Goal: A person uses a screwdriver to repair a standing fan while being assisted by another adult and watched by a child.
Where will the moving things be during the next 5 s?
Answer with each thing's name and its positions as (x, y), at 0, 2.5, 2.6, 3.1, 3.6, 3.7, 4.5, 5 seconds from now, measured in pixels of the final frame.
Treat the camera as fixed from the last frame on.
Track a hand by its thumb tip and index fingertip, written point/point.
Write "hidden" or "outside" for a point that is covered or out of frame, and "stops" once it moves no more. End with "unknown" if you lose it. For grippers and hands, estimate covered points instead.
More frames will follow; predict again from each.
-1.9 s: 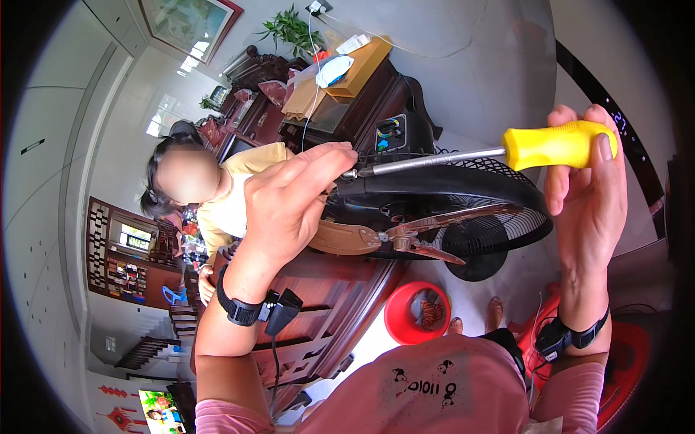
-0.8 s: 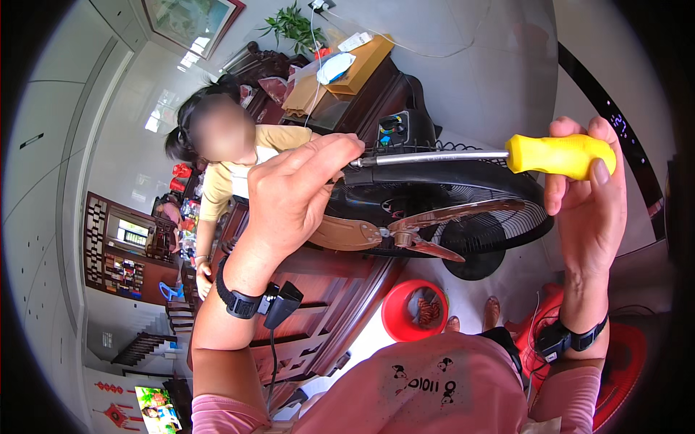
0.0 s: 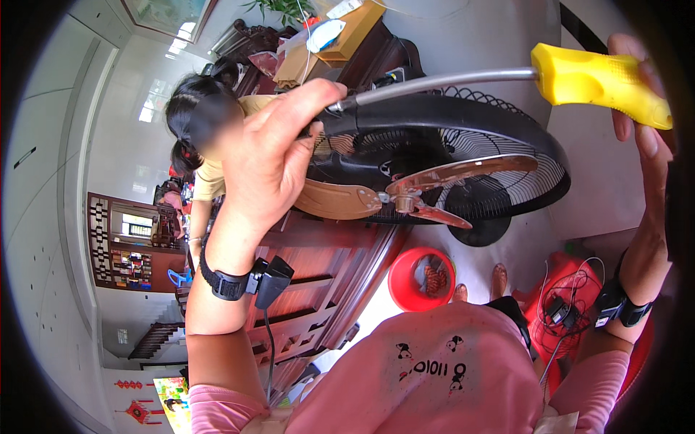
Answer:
yellow-handled screwdriver: (541, 74) (528, 86) (525, 88) (525, 100) (525, 111) (523, 113) (515, 100) (505, 108)
left hand: (311, 122)/(339, 87) (343, 100)/(379, 68) (345, 98)/(383, 66) (342, 91)/(369, 63) (337, 92)/(360, 62) (341, 93)/(366, 62) (343, 92)/(361, 65) (340, 91)/(355, 61)
right hand: (625, 112)/(616, 50) (582, 95)/(576, 56) (581, 93)/(574, 55) unknown

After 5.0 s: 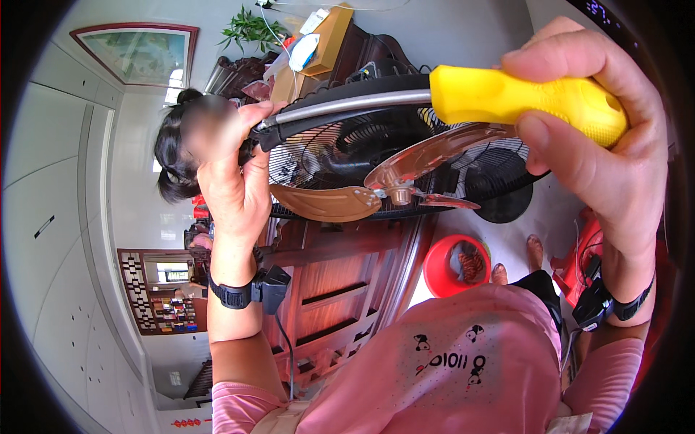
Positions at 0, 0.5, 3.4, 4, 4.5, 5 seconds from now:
yellow-handled screwdriver: (451, 94) (437, 103) (595, 312) stops
black wire front fan grille: hidden hidden (655, 308) (655, 306) (645, 324) (640, 340)
left hand: (264, 138)/(259, 105) (268, 139)/(259, 99) (229, 118)/(228, 84) (264, 109)/(265, 73) (254, 73)/(254, 45) (309, 89)/(309, 53)
right hand: (536, 130)/(518, 75) (504, 134)/(495, 77) (606, 368)/(607, 379) unknown

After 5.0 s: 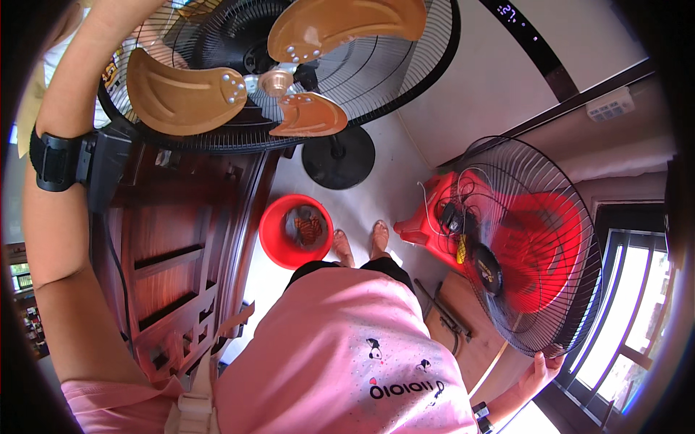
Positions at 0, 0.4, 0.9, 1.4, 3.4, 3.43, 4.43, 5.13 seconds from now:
black wire front fan grille: (519, 252) (466, 241) (331, 138) (277, 80) (272, 52) (272, 53) (274, 46) (258, 76)
right hand: (539, 355)/(556, 341) (544, 346)/(565, 318) (494, 202)/(500, 156) (418, 108)/(432, 87) (422, 112)/(430, 74) (420, 112)/(429, 74) (413, 109)/(434, 65) (429, 109)/(446, 80)

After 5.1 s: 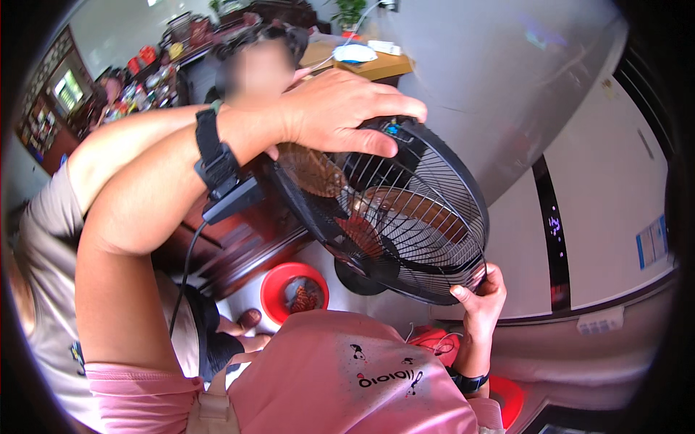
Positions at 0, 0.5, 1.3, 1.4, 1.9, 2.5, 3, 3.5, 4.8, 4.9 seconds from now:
black wire front fan grille: (380, 217) (376, 230) (388, 223) (388, 224) (390, 218) (380, 214) (379, 215) (358, 217) (375, 187) (375, 185)
left hand: (395, 163)/(412, 115) (403, 163)/(409, 117) (404, 152)/(410, 111) (400, 152)/(409, 110) (400, 151)/(409, 107) (398, 147)/(405, 107) (412, 134)/(415, 86) (396, 134)/(368, 77) (386, 262)/(387, 249) (386, 262)/(387, 250)
right hand: (448, 287)/(472, 275) (455, 281)/(477, 267) (454, 273)/(478, 260) (453, 274)/(477, 259) (441, 273)/(471, 253) (429, 203)/(469, 127) (409, 176)/(428, 96) (406, 171)/(419, 95) (431, 112)/(402, 76) (428, 113)/(399, 77)

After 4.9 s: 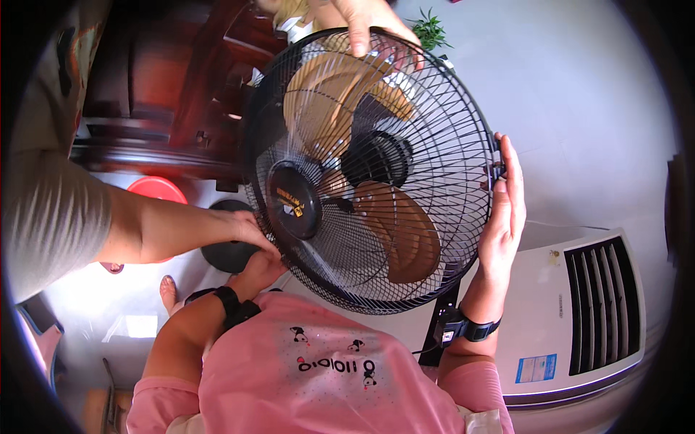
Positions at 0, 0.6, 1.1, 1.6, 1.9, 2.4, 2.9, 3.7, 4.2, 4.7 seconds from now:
black wire front fan grille: (356, 177) (361, 175) (353, 179) (361, 198) (357, 203) (351, 192) (349, 195) (357, 192) (353, 194) (353, 187)
left hand: (278, 249)/(286, 239) (293, 244)/(299, 237) (288, 243)/(297, 238) (278, 251)/(289, 246) (279, 254)/(294, 246) (287, 246)/(302, 236) (291, 237)/(303, 230) (292, 243)/(307, 231) (289, 248)/(299, 231) (294, 249)/(299, 232)
right hand: (505, 176)/(504, 136) (521, 164)/(529, 131) (520, 159)/(524, 124) (538, 158)/(539, 147) (526, 185)/(530, 167) (527, 184)/(539, 153) (502, 178)/(521, 139) (547, 174)/(557, 135) (524, 179)/(536, 139) (531, 176)/(539, 139)

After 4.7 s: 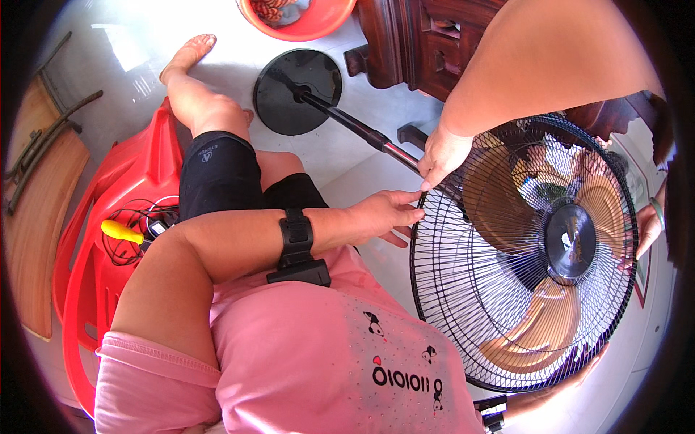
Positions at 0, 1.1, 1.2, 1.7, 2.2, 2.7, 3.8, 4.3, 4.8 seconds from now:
black wire front fan grille: (532, 254) (530, 251) (531, 252) (532, 250) (547, 255) (546, 252) (578, 319) stops
left hand: (423, 211)/(425, 199) (428, 220)/(425, 189) (428, 220)/(427, 189) (428, 207)/(425, 201) (429, 192)/(418, 194) (430, 177)/(400, 178) (596, 319)/(596, 314) (590, 327)/(594, 318) (586, 325)/(594, 315)
right hand: (581, 364)/(589, 352) (593, 359)/(600, 346) (595, 360)/(602, 347) unknown

